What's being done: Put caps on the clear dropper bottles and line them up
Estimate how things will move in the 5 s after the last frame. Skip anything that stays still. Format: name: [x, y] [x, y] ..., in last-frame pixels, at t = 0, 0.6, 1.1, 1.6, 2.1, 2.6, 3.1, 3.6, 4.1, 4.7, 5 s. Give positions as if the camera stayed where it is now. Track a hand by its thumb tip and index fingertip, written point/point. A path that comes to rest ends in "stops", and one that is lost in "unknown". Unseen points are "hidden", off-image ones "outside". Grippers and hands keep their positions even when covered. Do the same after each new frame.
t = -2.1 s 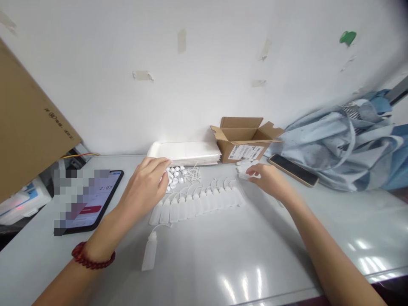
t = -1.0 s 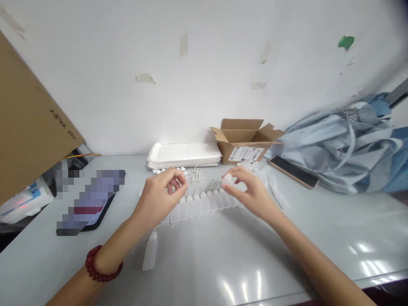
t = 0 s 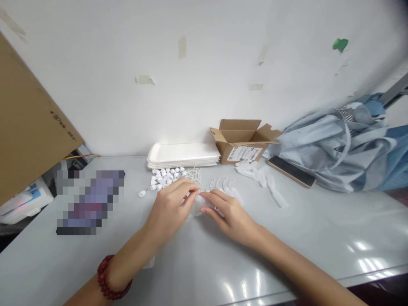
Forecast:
clear dropper bottle: [203, 201] [208, 196] [210, 195] [210, 200] [208, 201] [205, 197] [205, 198] [207, 196] [207, 196] [165, 258] [160, 256]
white needle-tip cap: [197, 193] [201, 193] [204, 193] [205, 196] [204, 195] [200, 188] [201, 190] [204, 188] [205, 188] [168, 240] [164, 238]
left hand: [193, 190]/[200, 194] [198, 196]/[209, 192] [200, 197]/[209, 195] [207, 196]/[209, 197] [208, 195]/[211, 200] [197, 190]/[200, 190] [199, 192]/[202, 193] [197, 194]/[207, 191] [205, 209]/[212, 193] [158, 267]/[165, 249] [152, 265]/[159, 251]
right hand: [203, 209]/[197, 199] [208, 201]/[203, 185] [209, 200]/[208, 190] [205, 208]/[208, 197] [200, 214]/[206, 194] [205, 204]/[205, 191] [204, 206]/[205, 193] [208, 199]/[203, 188] [206, 201]/[205, 192] [174, 265]/[165, 246] [170, 270]/[167, 248]

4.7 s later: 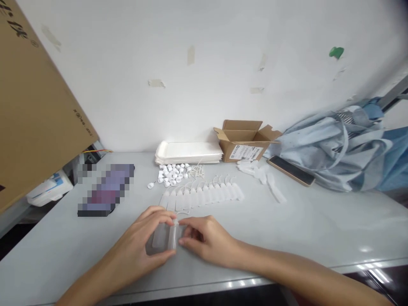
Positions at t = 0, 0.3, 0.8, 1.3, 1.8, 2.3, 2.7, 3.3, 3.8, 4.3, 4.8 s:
clear dropper bottle with white cap: [159, 235] [159, 235] [159, 235] [154, 236] [151, 235] [153, 234] stops
clear dropper bottle: [173, 237] [168, 235] [165, 237] [164, 237] [164, 235] stops
white needle-tip cap: [175, 223] [171, 221] [169, 223] [168, 222] stops
left hand: [167, 245]/[172, 229] [161, 243]/[168, 231] [154, 249]/[162, 223] [160, 249]/[170, 228] [160, 245]/[167, 225] [149, 248]/[160, 219] [155, 249]/[161, 224] [162, 251]/[160, 224] [160, 249]/[161, 223] [149, 230]/[150, 221] [179, 174]/[182, 177]
right hand: [180, 243]/[172, 229] [177, 247]/[173, 231] [166, 261]/[174, 236] [166, 263]/[175, 235] [167, 255]/[175, 235] [164, 256]/[175, 234] [161, 261]/[166, 216] [160, 260]/[165, 220] [163, 258]/[169, 217] [175, 245]/[171, 210] [233, 166]/[231, 168]

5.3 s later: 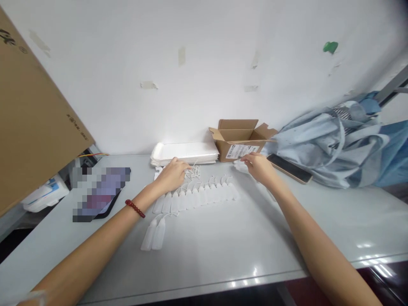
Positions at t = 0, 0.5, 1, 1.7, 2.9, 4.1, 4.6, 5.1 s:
clear dropper bottle: [241, 166] [241, 166] [241, 166] [241, 166] [241, 165] [241, 166] [207, 182] [204, 183]
white needle-tip cap: hidden hidden [181, 167] [179, 166] [181, 166] [180, 169] [194, 178] [197, 181]
left hand: [182, 172]/[194, 171] [178, 168]/[190, 162] [179, 167]/[187, 157] [173, 170]/[183, 162] [177, 173]/[185, 160] [177, 170]/[183, 166] [190, 183]/[197, 175] [194, 187]/[204, 176]
right hand: [248, 162]/[241, 162] [247, 163]/[241, 163] [246, 163]/[241, 164] [246, 164]/[241, 165] [246, 165]/[242, 166] [239, 169]/[236, 165] [207, 187]/[205, 176] [207, 187]/[203, 178]

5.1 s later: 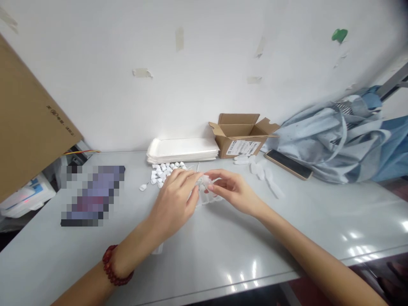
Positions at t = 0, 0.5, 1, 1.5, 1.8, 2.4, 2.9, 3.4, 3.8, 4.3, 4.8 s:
clear dropper bottle: [206, 182] [209, 180] [211, 182] [211, 187] [209, 188] [208, 191] [186, 213] [168, 247] [167, 240] [167, 242] [165, 243]
white needle-tip cap: [198, 180] [205, 176] [208, 173] [207, 174] [207, 176] [208, 181] [187, 198] [173, 230] [171, 223] stops
left hand: [195, 187]/[205, 175] [199, 192]/[211, 177] [202, 195]/[212, 178] [210, 196]/[210, 173] [208, 195]/[213, 177] [206, 197]/[213, 184] [182, 223]/[190, 196] [159, 262]/[176, 232] [161, 249]/[175, 226] [161, 252]/[173, 227] [161, 252]/[173, 231]
right hand: [210, 187]/[204, 176] [211, 182]/[208, 175] [212, 181]/[209, 173] [214, 181]/[208, 176] [211, 183]/[201, 177] [210, 188]/[200, 185] [189, 216]/[186, 215] [179, 245]/[179, 243] [179, 247]/[179, 241] [180, 245]/[179, 236] [182, 243]/[180, 238]

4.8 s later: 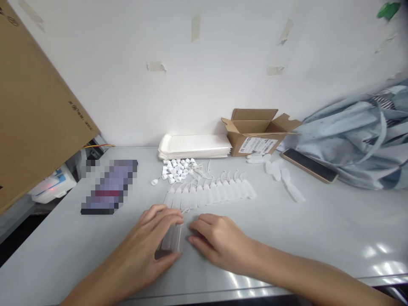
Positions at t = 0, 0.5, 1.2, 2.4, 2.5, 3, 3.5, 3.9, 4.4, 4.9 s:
white needle-tip cap: hidden hidden hidden hidden hidden hidden hidden [198, 171] [193, 158] [181, 154]
left hand: [172, 247]/[184, 227] [170, 246]/[185, 225] [163, 248]/[160, 213] [167, 245]/[158, 223] [167, 245]/[157, 222] [168, 232]/[151, 225] [190, 188]/[187, 197] [191, 174]/[198, 175] [192, 158]/[194, 157] [183, 157]/[183, 156]
right hand: [192, 240]/[190, 235] [192, 239]/[190, 235] [179, 259]/[190, 235] [180, 252]/[187, 230] [180, 252]/[187, 230] [178, 261]/[192, 234] [228, 185]/[228, 187] [256, 155]/[257, 163] [263, 153]/[265, 162] [262, 160]/[256, 157]

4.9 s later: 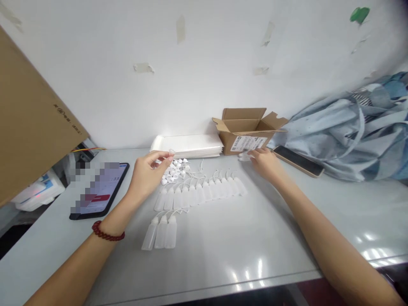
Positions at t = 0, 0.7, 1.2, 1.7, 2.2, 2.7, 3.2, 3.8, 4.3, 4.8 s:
clear dropper bottle: [246, 157] [224, 161] [205, 176] [206, 178] [206, 183] [206, 186] [207, 185] [215, 181] [210, 194] [198, 210]
white needle-tip cap: [172, 155] [185, 169] [195, 175] [199, 176] [200, 181] [200, 181] [203, 179] [210, 170] [211, 181] [197, 195]
left hand: [174, 158]/[174, 156] [183, 169]/[187, 171] [192, 175]/[196, 177] [197, 179]/[201, 178] [204, 183]/[202, 187] [201, 183]/[202, 186] [202, 183]/[204, 187] [212, 196]/[214, 169] [202, 203]/[215, 181] [194, 219]/[198, 198]
right hand: [253, 158]/[248, 155] [230, 165]/[225, 157] [214, 184]/[208, 172] [213, 188]/[203, 169] [210, 192]/[202, 178] [210, 191]/[201, 180] [209, 188]/[203, 180] [217, 177]/[207, 171] [210, 184]/[200, 184] [196, 199]/[191, 199]

